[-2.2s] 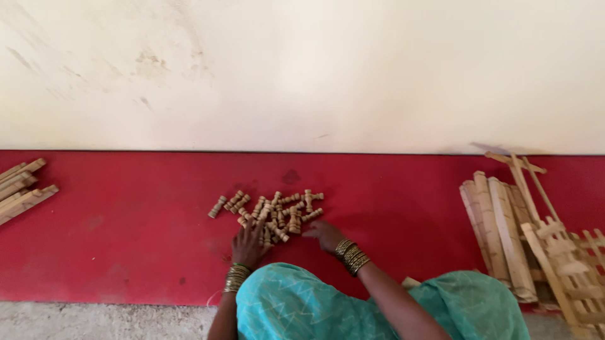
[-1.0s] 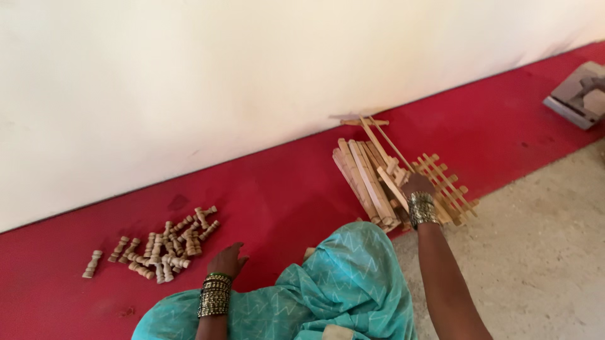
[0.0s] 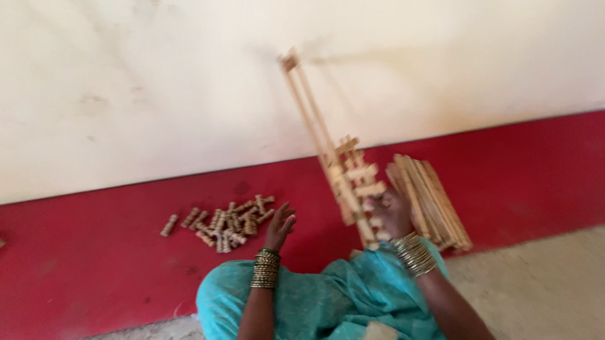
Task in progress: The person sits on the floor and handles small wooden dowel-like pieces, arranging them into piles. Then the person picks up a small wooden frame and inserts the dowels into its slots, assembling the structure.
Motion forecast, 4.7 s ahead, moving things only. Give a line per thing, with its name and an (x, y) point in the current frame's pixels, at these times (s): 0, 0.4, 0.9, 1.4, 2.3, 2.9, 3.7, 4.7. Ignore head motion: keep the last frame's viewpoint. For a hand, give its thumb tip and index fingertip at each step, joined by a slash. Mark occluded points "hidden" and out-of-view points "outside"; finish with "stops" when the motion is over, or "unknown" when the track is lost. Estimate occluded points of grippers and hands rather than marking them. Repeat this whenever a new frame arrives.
wooden toy cart frame: (340, 172) (268, 207) (279, 211) (285, 212) (292, 213) (292, 215) (291, 216) (288, 218)
small orange and dark cloth scrap: hidden hidden hidden hidden hidden hidden (319, 246) (304, 241)
left hand: (293, 216)/(288, 203) (270, 218)/(266, 203) (285, 225)/(274, 201) (285, 234)/(272, 196) (289, 239)/(280, 198) (288, 239)/(281, 199) (287, 236)/(280, 196) (286, 239)/(277, 202)
right hand: (368, 199)/(371, 196) (314, 241)/(314, 233) (320, 257)/(314, 246) (328, 235)/(333, 217) (321, 231)/(317, 225) (322, 227)/(322, 216) (317, 239)/(325, 234) (310, 237)/(311, 231)

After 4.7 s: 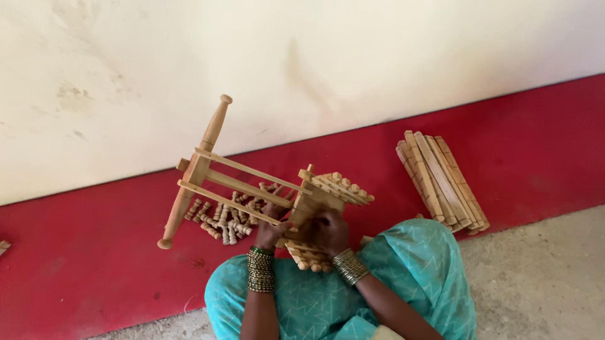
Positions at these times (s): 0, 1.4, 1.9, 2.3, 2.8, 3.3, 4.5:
wooden toy cart frame: (294, 204) (294, 204) (296, 206) (296, 211) (296, 211) (279, 203) (275, 203)
small orange and dark cloth scrap: (312, 225) (350, 200) (370, 194) (352, 194) (366, 198) (383, 191) (358, 190)
left hand: (293, 225)/(282, 187) (296, 224)/(283, 185) (292, 227)/(283, 189) (291, 235)/(285, 199) (291, 231)/(286, 197) (282, 216)/(274, 198) (280, 210)/(249, 185)
right hand: (317, 220)/(318, 214) (353, 200)/(352, 200) (374, 194)/(366, 191) (355, 194)/(346, 189) (371, 198)/(362, 194) (389, 193)/(385, 187) (360, 195)/(364, 190)

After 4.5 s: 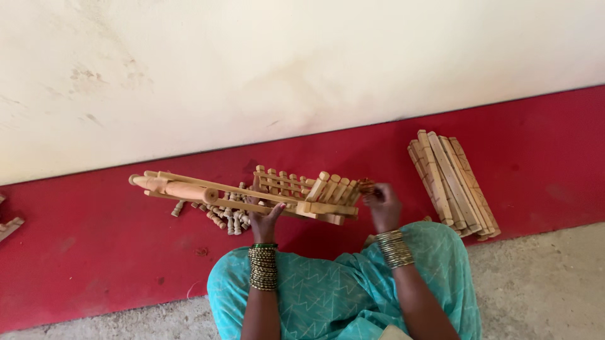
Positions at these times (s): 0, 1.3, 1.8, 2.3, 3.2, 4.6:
wooden toy cart frame: (282, 195) (280, 196) (278, 195) (277, 195) (275, 194) (327, 192)
small orange and dark cloth scrap: (366, 188) (344, 202) (344, 205) (334, 207) (346, 202) (351, 208)
left hand: (285, 203)/(257, 177) (284, 204)/(256, 178) (282, 203)/(254, 179) (281, 203)/(255, 179) (270, 203)/(247, 184) (342, 210)/(318, 193)
right hand: (367, 192)/(372, 188) (339, 206)/(346, 197) (341, 208)/(347, 201) (333, 208)/(333, 202) (351, 202)/(351, 199) (347, 203)/(351, 193)

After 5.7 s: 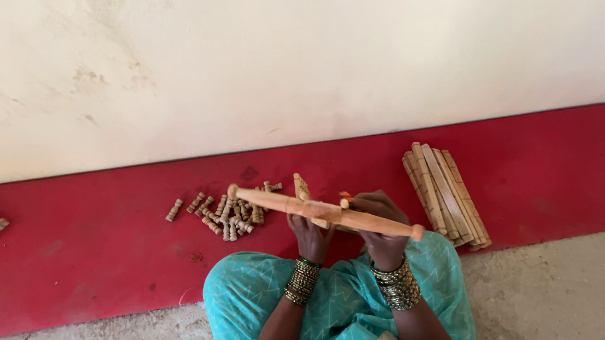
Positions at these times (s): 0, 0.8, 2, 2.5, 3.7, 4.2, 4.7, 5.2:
wooden toy cart frame: (321, 212) (298, 225) (293, 236) (302, 232) (311, 198) (363, 191) (341, 186) (339, 193)
small orange and dark cloth scrap: (347, 197) (330, 217) (276, 216) hidden (329, 194) (404, 153) (421, 116) (361, 122)
left hand: (336, 221)/(309, 202) (291, 216)/(292, 191) (278, 225)/(268, 197) (292, 225)/(280, 199) (329, 216)/(310, 188) (349, 210)/(319, 173) (325, 145)/(330, 130) (332, 151)/(333, 133)
right hand: (348, 216)/(354, 201) (324, 220)/(327, 204) (274, 210)/(262, 198) (248, 223)/(244, 214) (324, 221)/(325, 168) (402, 136)/(418, 143) (450, 97)/(437, 92) (353, 120)/(362, 114)

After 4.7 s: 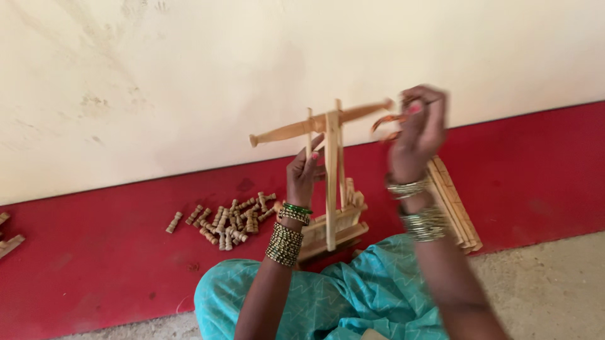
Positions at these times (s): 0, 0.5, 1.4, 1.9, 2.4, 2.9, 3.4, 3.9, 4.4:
wooden toy cart frame: (332, 194) (329, 200) (306, 190) (302, 198) (299, 206) (291, 206) (297, 206) stops
small orange and dark cloth scrap: (395, 123) (345, 131) hidden hidden hidden hidden hidden hidden hidden
left hand: (314, 155)/(319, 140) (322, 160)/(323, 143) (296, 200)/(294, 189) (285, 203)/(286, 194) (275, 205)/(277, 195) (278, 219)/(270, 203) (287, 225)/(278, 205) (296, 228)/(284, 206) (293, 225)/(282, 204)
right hand: (420, 104)/(409, 99) (337, 130)/(345, 124) (308, 203)/(321, 198) (308, 217)/(317, 195) (317, 234)/(322, 214) (315, 239)/(311, 232) (309, 242)/(303, 235) (313, 234)/(309, 224) (309, 245)/(304, 238)

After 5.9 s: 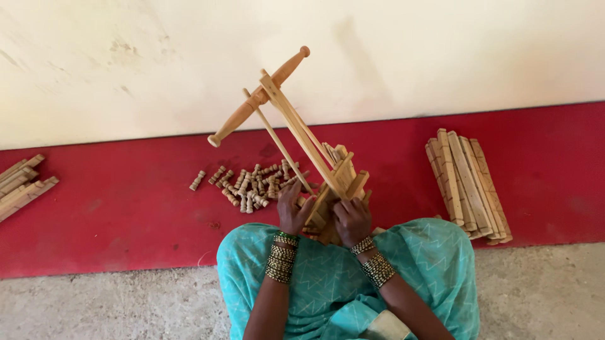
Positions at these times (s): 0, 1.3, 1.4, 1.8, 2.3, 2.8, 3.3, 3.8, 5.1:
wooden toy cart frame: (323, 172) (325, 185) (327, 184) (325, 182) (335, 181) (333, 181) (338, 181) (336, 179) (327, 171)
small orange and dark cloth scrap: hidden (353, 198) (352, 198) (352, 202) (361, 196) (359, 199) (369, 198) (359, 201) hidden
left hand: (316, 196)/(305, 173) (315, 212)/(311, 185) (317, 214)/(315, 187) (316, 213)/(313, 187) (323, 213)/(322, 187) (321, 211)/(319, 184) (326, 213)/(324, 185) (324, 209)/(322, 184) (316, 200)/(312, 177)
right hand: (336, 209)/(336, 207) (356, 199)/(358, 193) (354, 200)/(357, 194) (353, 202)/(352, 196) (353, 201)/(356, 195) (355, 211)/(353, 206) (359, 208)/(376, 193) (358, 208)/(362, 194) (353, 197)/(353, 193)

